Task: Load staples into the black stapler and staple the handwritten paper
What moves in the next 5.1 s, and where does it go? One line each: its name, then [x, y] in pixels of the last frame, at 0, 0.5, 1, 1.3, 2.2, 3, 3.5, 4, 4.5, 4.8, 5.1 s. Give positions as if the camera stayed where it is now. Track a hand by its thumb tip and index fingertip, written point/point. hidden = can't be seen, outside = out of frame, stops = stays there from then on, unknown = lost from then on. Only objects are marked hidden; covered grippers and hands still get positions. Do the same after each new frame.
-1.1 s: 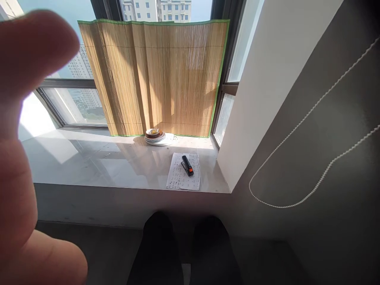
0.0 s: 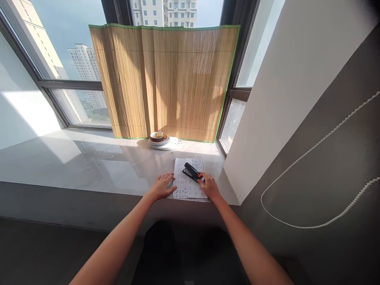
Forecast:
left hand: [176, 186]/[175, 181] [176, 184]/[174, 176] [178, 181]/[175, 173] [175, 177]/[173, 170] [172, 176]/[172, 177] [173, 177]/[176, 176] [162, 176]/[160, 171] [162, 176]/[160, 172] [171, 157]/[173, 153] [171, 158]/[174, 158] [166, 166]/[172, 164]
right hand: [199, 179]/[198, 174] [199, 179]/[198, 178] [196, 177]/[198, 171] [192, 175]/[190, 169] [189, 177]/[191, 171] [190, 186]/[187, 183] [208, 159]/[207, 159] [206, 165]/[204, 166] stops

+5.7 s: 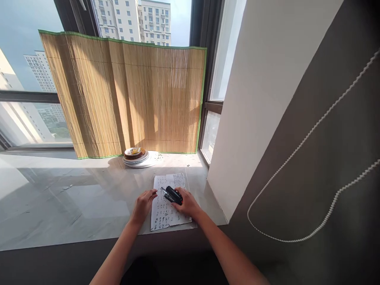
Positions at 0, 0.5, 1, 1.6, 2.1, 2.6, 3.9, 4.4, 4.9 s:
black stapler: [174, 196] [175, 202] [175, 203] [177, 200] [175, 204] [193, 191] [190, 194] [190, 196] [197, 189]
left hand: [156, 194]/[159, 192] [162, 201]/[162, 199] [164, 206]/[165, 205] [165, 205]/[166, 204] [163, 205]/[161, 196] [164, 201]/[164, 200] [179, 216]/[189, 204] unknown
right hand: [173, 205]/[173, 192] [176, 205]/[173, 197] [177, 206]/[173, 198] [178, 203]/[175, 195] [176, 206]/[173, 199] [192, 195]/[191, 187] [192, 197]/[184, 190] [194, 199]/[182, 192] [202, 193]/[196, 182]

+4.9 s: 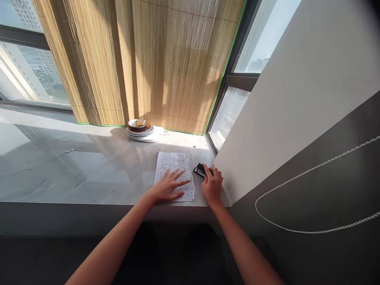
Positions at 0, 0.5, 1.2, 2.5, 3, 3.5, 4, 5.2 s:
black stapler: [202, 171] [176, 172] [162, 175] stops
handwritten paper: [174, 176] [174, 176] [190, 174] [160, 180] stops
left hand: [182, 191]/[189, 182] [125, 169]/[126, 163] [120, 170]/[120, 164] [145, 174]/[151, 166] [153, 176]/[156, 168] [155, 179]/[157, 169] [157, 181]/[154, 166] [138, 170]/[143, 167]
right hand: [208, 175]/[203, 163] [179, 177]/[177, 165] [187, 153]/[192, 146] [159, 157]/[164, 150] [171, 172]/[171, 162] [160, 183]/[161, 170] [175, 169]/[171, 169] [158, 178]/[148, 174]

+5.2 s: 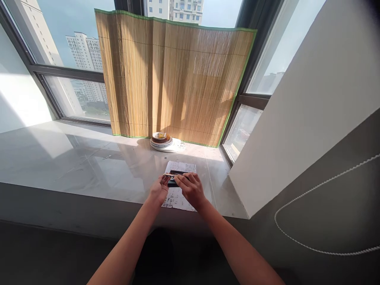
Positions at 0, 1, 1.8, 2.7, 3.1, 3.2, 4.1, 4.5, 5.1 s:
black stapler: [177, 179] [177, 179] [177, 179] [183, 178] [184, 177] [187, 174] [186, 177] stops
left hand: [162, 175]/[166, 172] [166, 170]/[168, 170] [162, 168]/[165, 168] [160, 172]/[161, 171] [160, 170]/[161, 171] [161, 170]/[162, 170] [159, 167]/[160, 166] [168, 170]/[168, 170] [176, 177]/[177, 176]
right hand: [181, 182]/[172, 178] [199, 171]/[197, 171] [202, 166]/[196, 163] [183, 186]/[183, 172] [188, 180]/[186, 171] [191, 177]/[189, 169] [190, 180]/[189, 171] stops

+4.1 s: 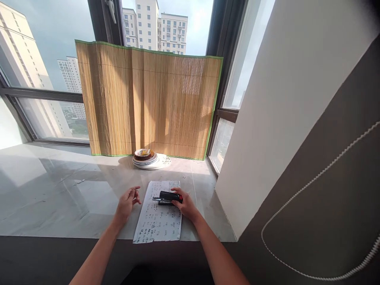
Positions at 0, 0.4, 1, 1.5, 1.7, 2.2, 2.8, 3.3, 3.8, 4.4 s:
black stapler: [170, 198] [170, 198] [170, 199] [170, 199] [171, 198] [176, 197] [169, 202] [189, 196] [196, 204] [195, 207]
left hand: [137, 189]/[140, 188] [147, 193]/[148, 192] [157, 199]/[159, 198] [158, 200]/[160, 198] [158, 201]/[160, 198] [157, 199]/[159, 199] [157, 200]/[156, 201] [161, 204]/[161, 202] [174, 220]/[178, 210] [177, 228]/[185, 216]
right hand: [173, 201]/[171, 191] [173, 201]/[170, 192] [173, 202]/[170, 193] [174, 202]/[169, 193] [174, 201]/[171, 192] [178, 196]/[175, 190] [172, 203]/[168, 194] [191, 197]/[189, 190] [197, 206]/[194, 199] [198, 206]/[191, 199]

